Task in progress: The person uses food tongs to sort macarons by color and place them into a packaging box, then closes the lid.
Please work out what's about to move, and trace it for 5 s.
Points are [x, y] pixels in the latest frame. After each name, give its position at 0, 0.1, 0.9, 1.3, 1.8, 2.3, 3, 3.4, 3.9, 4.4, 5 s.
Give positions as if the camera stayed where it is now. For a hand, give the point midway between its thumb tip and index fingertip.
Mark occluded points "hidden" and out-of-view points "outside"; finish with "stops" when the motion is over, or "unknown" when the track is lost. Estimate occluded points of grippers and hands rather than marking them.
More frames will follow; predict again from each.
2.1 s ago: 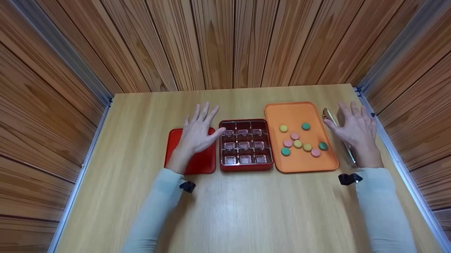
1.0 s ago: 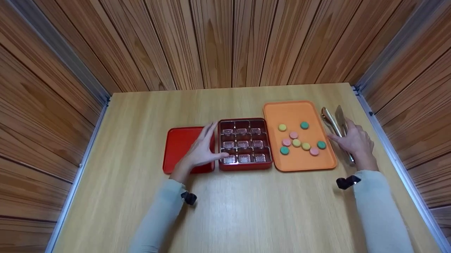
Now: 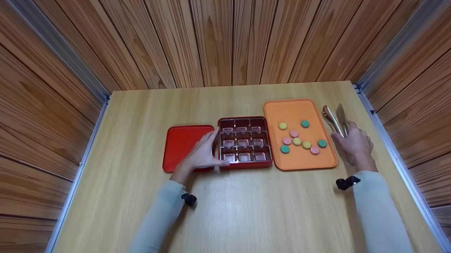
metal food tongs: [340, 129] [341, 129] [341, 129] [340, 127] [345, 122] [342, 118] [327, 120] [323, 124] stops
right hand: [343, 127] [343, 127] [345, 129] [347, 127] [351, 124] [348, 124] [335, 124] [333, 128] [331, 132] stops

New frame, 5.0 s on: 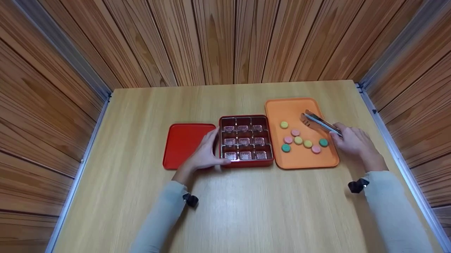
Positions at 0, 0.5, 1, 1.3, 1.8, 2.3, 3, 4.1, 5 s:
metal food tongs: [325, 124] [327, 118] [313, 114] [301, 114] [283, 118] [264, 117] [247, 120] [246, 121] [265, 117]
right hand: [333, 131] [335, 126] [322, 121] [311, 120] [293, 124] [276, 122] [258, 123] [257, 124] [275, 122]

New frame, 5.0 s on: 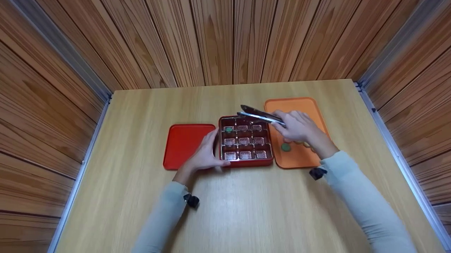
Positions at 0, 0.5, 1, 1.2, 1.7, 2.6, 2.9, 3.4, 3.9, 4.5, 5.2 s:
metal food tongs: [264, 117] [292, 117] [313, 123] [319, 126] [338, 131] [343, 136] [343, 137] [344, 138] [344, 138] [344, 131] [324, 121]
right hand: [274, 121] [302, 122] [324, 129] [330, 132] [347, 136] [352, 142] [351, 144] [352, 145] [353, 145] [352, 139] [333, 128]

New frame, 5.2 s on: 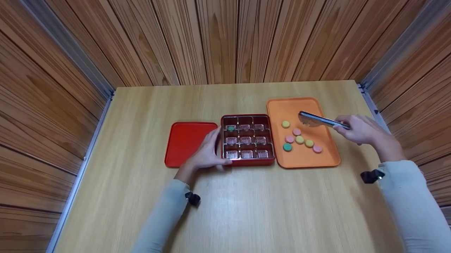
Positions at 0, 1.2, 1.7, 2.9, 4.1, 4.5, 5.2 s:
metal food tongs: [326, 122] [269, 115] [263, 118] [265, 117] [288, 132] [303, 136] [310, 141]
right hand: [335, 129] [282, 121] [274, 123] [276, 123] [299, 136] [314, 140] [321, 145]

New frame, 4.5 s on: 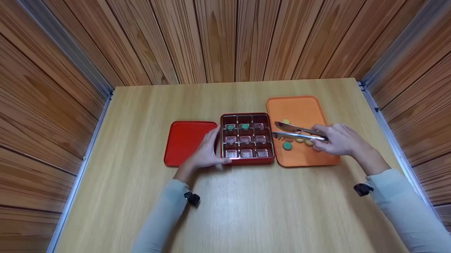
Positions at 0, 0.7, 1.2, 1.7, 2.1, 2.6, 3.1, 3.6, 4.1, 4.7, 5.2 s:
metal food tongs: [303, 134] [310, 139] [309, 142] [307, 142] [307, 142] [309, 134] [303, 124] [290, 116] [281, 117] stops
right hand: [314, 139] [321, 144] [320, 147] [318, 149] [319, 149] [321, 140] [315, 130] [301, 123] [293, 123] stops

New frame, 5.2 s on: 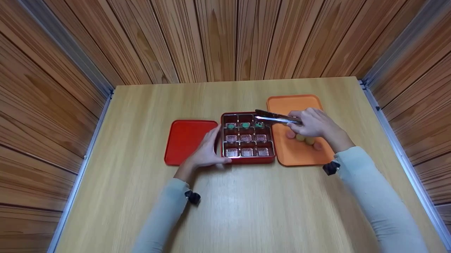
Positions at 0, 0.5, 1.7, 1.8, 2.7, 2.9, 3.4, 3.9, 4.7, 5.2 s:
metal food tongs: [280, 118] [284, 114] [303, 120] [303, 120] [304, 122] [304, 122] [306, 117] [303, 115] [274, 121] [254, 126]
right hand: [292, 123] [296, 121] [314, 126] [314, 126] [314, 128] [314, 128] [316, 125] [314, 122] [287, 127] [268, 129]

